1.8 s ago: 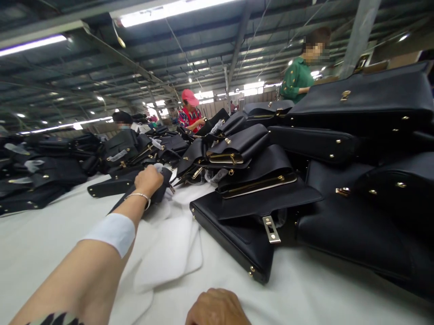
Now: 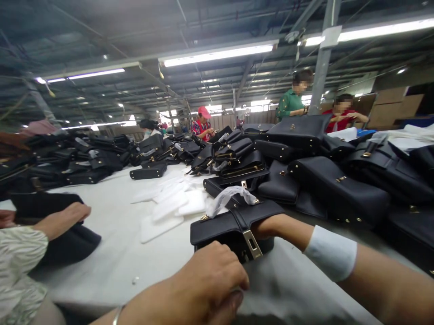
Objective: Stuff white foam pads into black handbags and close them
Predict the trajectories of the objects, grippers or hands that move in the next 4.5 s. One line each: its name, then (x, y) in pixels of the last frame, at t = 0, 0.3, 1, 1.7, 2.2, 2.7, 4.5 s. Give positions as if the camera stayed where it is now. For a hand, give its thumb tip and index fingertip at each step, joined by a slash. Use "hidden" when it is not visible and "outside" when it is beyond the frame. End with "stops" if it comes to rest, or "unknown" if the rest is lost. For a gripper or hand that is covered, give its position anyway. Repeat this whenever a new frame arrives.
black handbag with gold clasp: hidden (237, 237) (223, 238) (216, 235) (218, 237) (216, 235) hidden
white foam pad: (170, 207) (170, 207) (170, 207) (170, 207) (170, 207) (170, 207) (192, 182)
left hand: (233, 305)/(248, 304) (233, 254)/(249, 240) (215, 258)/(218, 234) (216, 259)/(214, 236) (217, 263)/(213, 238) (216, 259)/(214, 236) (179, 193)/(181, 187)

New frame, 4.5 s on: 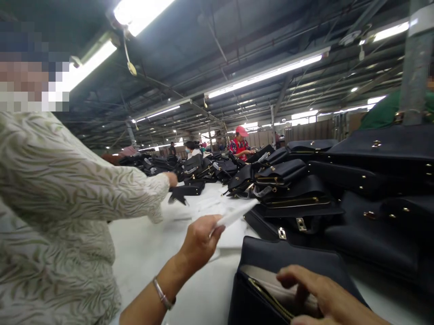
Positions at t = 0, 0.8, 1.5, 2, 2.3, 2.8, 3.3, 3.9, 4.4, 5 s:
white foam pad: (234, 215) (294, 277) (304, 296) (293, 304) (297, 301) (305, 279) (313, 282) (309, 301) stops
left hand: (219, 226)/(221, 218) outside outside/(315, 294) (308, 281)/(293, 267) (304, 269)/(293, 260) outside outside outside outside outside

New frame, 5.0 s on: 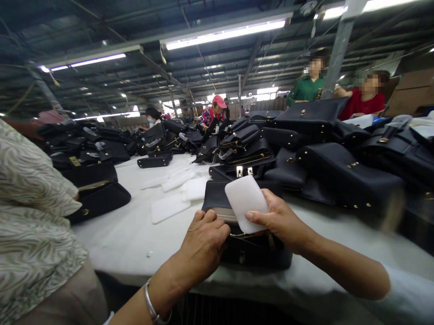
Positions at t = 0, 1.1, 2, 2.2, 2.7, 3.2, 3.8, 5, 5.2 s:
black handbag with gold clasp: (248, 237) (242, 235) (237, 245) (236, 240) (238, 247) stops
white foam pad: (248, 204) (235, 225) (233, 225) (232, 225) (239, 221) (244, 237) (234, 236) hidden hidden
left hand: (228, 240)/(226, 242) (219, 259)/(228, 245) (221, 249)/(219, 247) (218, 252)/(215, 247) (208, 251)/(218, 247) (207, 251)/(216, 250) (211, 251)/(218, 247) (204, 252)/(212, 228) (206, 253)/(216, 229)
right hand: (247, 214)/(251, 200) (254, 235)/(230, 225) unknown

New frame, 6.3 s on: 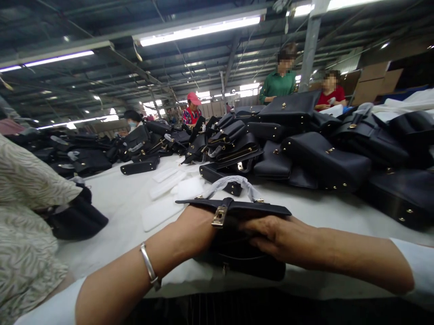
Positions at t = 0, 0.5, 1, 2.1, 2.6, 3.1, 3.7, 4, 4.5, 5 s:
black handbag with gold clasp: (236, 242) (240, 238) (239, 240) (240, 245) (246, 249) (248, 243) (240, 246) stops
left hand: (221, 217)/(230, 218) (242, 227)/(239, 223) (244, 229)/(239, 237) unknown
right hand: (256, 242)/(235, 230) (266, 234)/(254, 233) (277, 235)/(272, 241) (275, 239)/(260, 241) (276, 234)/(261, 240) (275, 236)/(267, 241) (221, 232)/(212, 238) (212, 235)/(203, 239) (208, 232)/(206, 238) (215, 231)/(217, 236)

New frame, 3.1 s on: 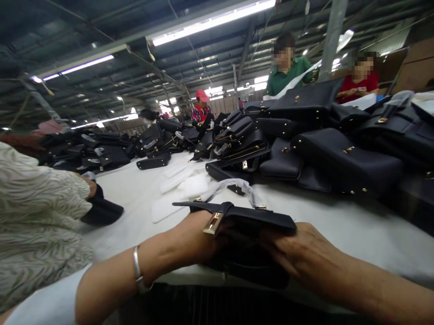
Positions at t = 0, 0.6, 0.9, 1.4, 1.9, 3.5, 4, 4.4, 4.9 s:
black handbag with gold clasp: (243, 246) (233, 248) (231, 250) (230, 250) (233, 248) (232, 248) (236, 242) (231, 249) (233, 239)
left hand: (216, 235)/(220, 233) (191, 239)/(196, 221) (185, 243)/(197, 218) (181, 237)/(194, 236) (187, 228)/(193, 234) (191, 228)/(203, 221) (197, 216)/(200, 211) (196, 225)/(206, 222) (194, 221)/(202, 217)
right hand: (270, 241)/(262, 245) (214, 232)/(205, 237) (208, 233)/(199, 237) (204, 230)/(202, 236) (213, 229)/(215, 235) (220, 244)/(213, 246) (202, 227)/(193, 224) unknown

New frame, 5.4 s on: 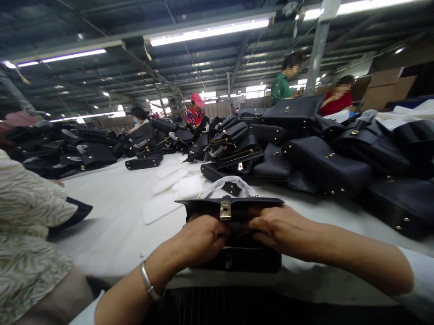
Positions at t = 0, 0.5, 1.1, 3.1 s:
left hand: (224, 238)/(226, 248) (233, 222)/(239, 228) (248, 234)/(246, 234) (188, 229)/(187, 233)
right hand: (259, 236)/(252, 238) (264, 232)/(259, 232) (260, 230)/(260, 232) (274, 236)/(272, 238)

